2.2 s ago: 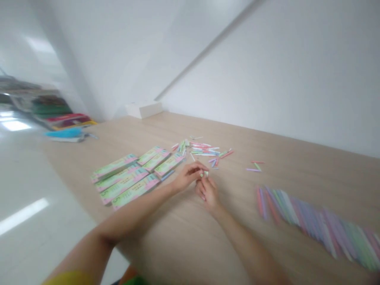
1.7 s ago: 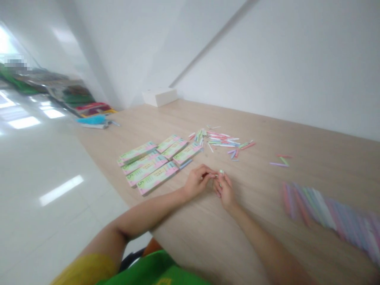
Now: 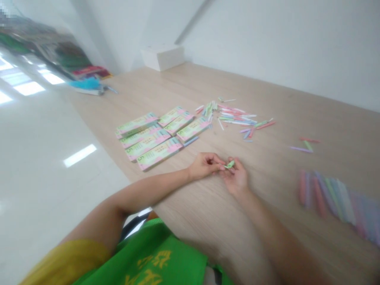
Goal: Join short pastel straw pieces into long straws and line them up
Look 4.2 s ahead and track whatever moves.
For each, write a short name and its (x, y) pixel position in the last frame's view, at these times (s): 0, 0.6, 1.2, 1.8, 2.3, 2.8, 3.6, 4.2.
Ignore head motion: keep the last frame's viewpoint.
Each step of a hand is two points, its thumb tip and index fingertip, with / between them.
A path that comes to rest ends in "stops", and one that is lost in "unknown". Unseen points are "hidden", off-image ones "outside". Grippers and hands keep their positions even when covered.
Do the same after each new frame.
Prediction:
light green tube piece: (230, 165) (226, 163) (228, 163) (225, 162) (220, 160) (228, 178) (225, 166) (241, 160)
left hand: (225, 169)/(223, 166) (223, 166)/(219, 164) (226, 171)/(216, 168) (224, 164)/(226, 160) (224, 164)/(224, 161) (224, 178)/(232, 173) (223, 169)/(228, 161) (214, 138)/(217, 137)
right hand: (234, 154)/(230, 161) (234, 154)/(232, 165) (237, 153)/(230, 163) (238, 156)/(225, 165) (224, 168)/(218, 165) (227, 175)/(219, 170) (223, 167)/(220, 169) (237, 162)/(235, 166)

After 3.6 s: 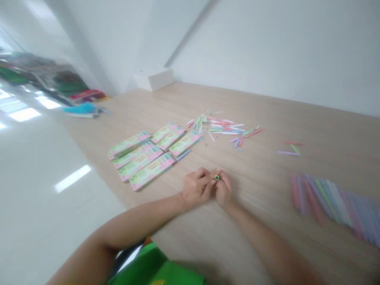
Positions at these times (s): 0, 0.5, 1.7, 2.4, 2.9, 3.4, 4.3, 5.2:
light green tube piece: (217, 178) (232, 171) (228, 170) (227, 170) (227, 169) (220, 174) (220, 175) (228, 175)
thin white tube with dark tip: hidden hidden hidden hidden (209, 129) (210, 165) (211, 168) (225, 170)
left hand: (214, 182)/(219, 173) (205, 151)/(208, 149) unknown
right hand: (215, 179)/(213, 181) (229, 173)/(227, 177) (227, 172)/(225, 176) (226, 174)/(226, 176) (225, 172)/(223, 175) (220, 174)/(218, 179) (220, 174)/(218, 179) (226, 174)/(223, 177)

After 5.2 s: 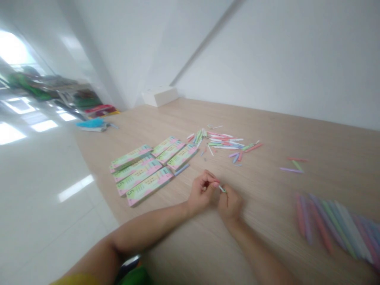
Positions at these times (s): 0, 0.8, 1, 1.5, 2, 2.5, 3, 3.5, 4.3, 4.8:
light green tube piece: (225, 192) (229, 202) (230, 206) (233, 216) (240, 215) hidden hidden hidden (249, 199) (249, 200)
thin white tube with dark tip: (221, 188) (215, 201) (214, 200) (247, 193) (267, 205) (245, 195) (232, 189) (219, 185) (220, 182) (221, 187)
left hand: (218, 183)/(217, 185) (213, 193)/(210, 195) (211, 191)/(209, 194) (210, 162)/(217, 159) (203, 161)/(205, 162) (201, 160)/(203, 158) (207, 163)/(206, 170) (213, 175)/(213, 183) (216, 179)/(216, 184) (223, 190)/(223, 184)
right hand: (224, 191)/(220, 195) (220, 195)/(209, 205) (218, 192)/(210, 204) (246, 184)/(243, 205) (265, 192)/(261, 216) (257, 191)/(248, 213) (237, 186)/(232, 195) (225, 181)/(224, 189) (225, 180)/(227, 188) (229, 181)/(224, 185)

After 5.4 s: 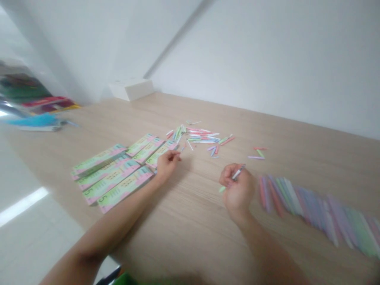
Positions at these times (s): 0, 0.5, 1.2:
light green tube piece: (223, 188) (224, 193) (241, 197)
thin white tube with dark tip: (237, 173) (252, 174) (284, 181)
left hand: (178, 156)/(179, 154) (181, 157)/(181, 153) (234, 234)/(233, 231)
right hand: (237, 165)/(226, 177) (243, 167)/(244, 180) (276, 163)/(273, 190)

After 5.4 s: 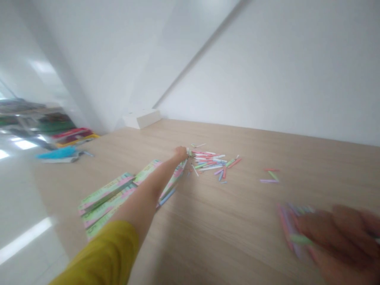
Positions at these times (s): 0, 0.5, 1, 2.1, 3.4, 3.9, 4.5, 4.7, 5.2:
light green tube piece: hidden hidden hidden (231, 225) (225, 263) (227, 275) outside outside outside
light green tapered tube piece: hidden hidden (196, 194) (190, 233) (210, 226) (211, 233) (210, 274) (205, 281) outside
left hand: (188, 155)/(185, 154) (193, 157)/(192, 154) (199, 187)/(201, 193) (192, 223)/(192, 232) (216, 234)/(205, 205) (216, 242)/(207, 206) (202, 255)/(191, 262) (205, 272)/(198, 263) outside/(200, 280)

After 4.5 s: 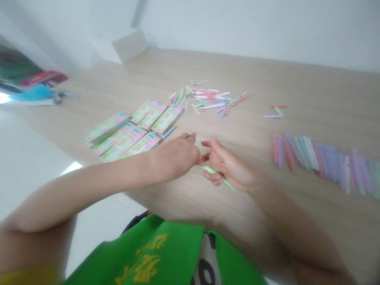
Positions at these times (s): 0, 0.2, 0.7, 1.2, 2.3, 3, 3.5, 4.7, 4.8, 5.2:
light green tube piece: (230, 184) (227, 189) (227, 196) hidden (231, 191) (233, 190) (237, 141) (281, 143) (280, 144) (276, 147)
light green tapered tube piece: (211, 171) (206, 175) (207, 182) (205, 181) (214, 180) (216, 179) (215, 153) (281, 134) (279, 135) (274, 137)
left hand: (204, 162)/(195, 165) (206, 171)/(200, 166) (206, 184)/(202, 172) (207, 191)/(203, 169) (200, 174)/(201, 175) (208, 177)/(207, 171) (212, 159)/(211, 163) (201, 123)/(203, 123) (199, 122)/(199, 122) (192, 102)/(187, 104)
right hand: (210, 134)/(201, 150) (206, 140)/(191, 166) (207, 141)/(188, 171) unknown

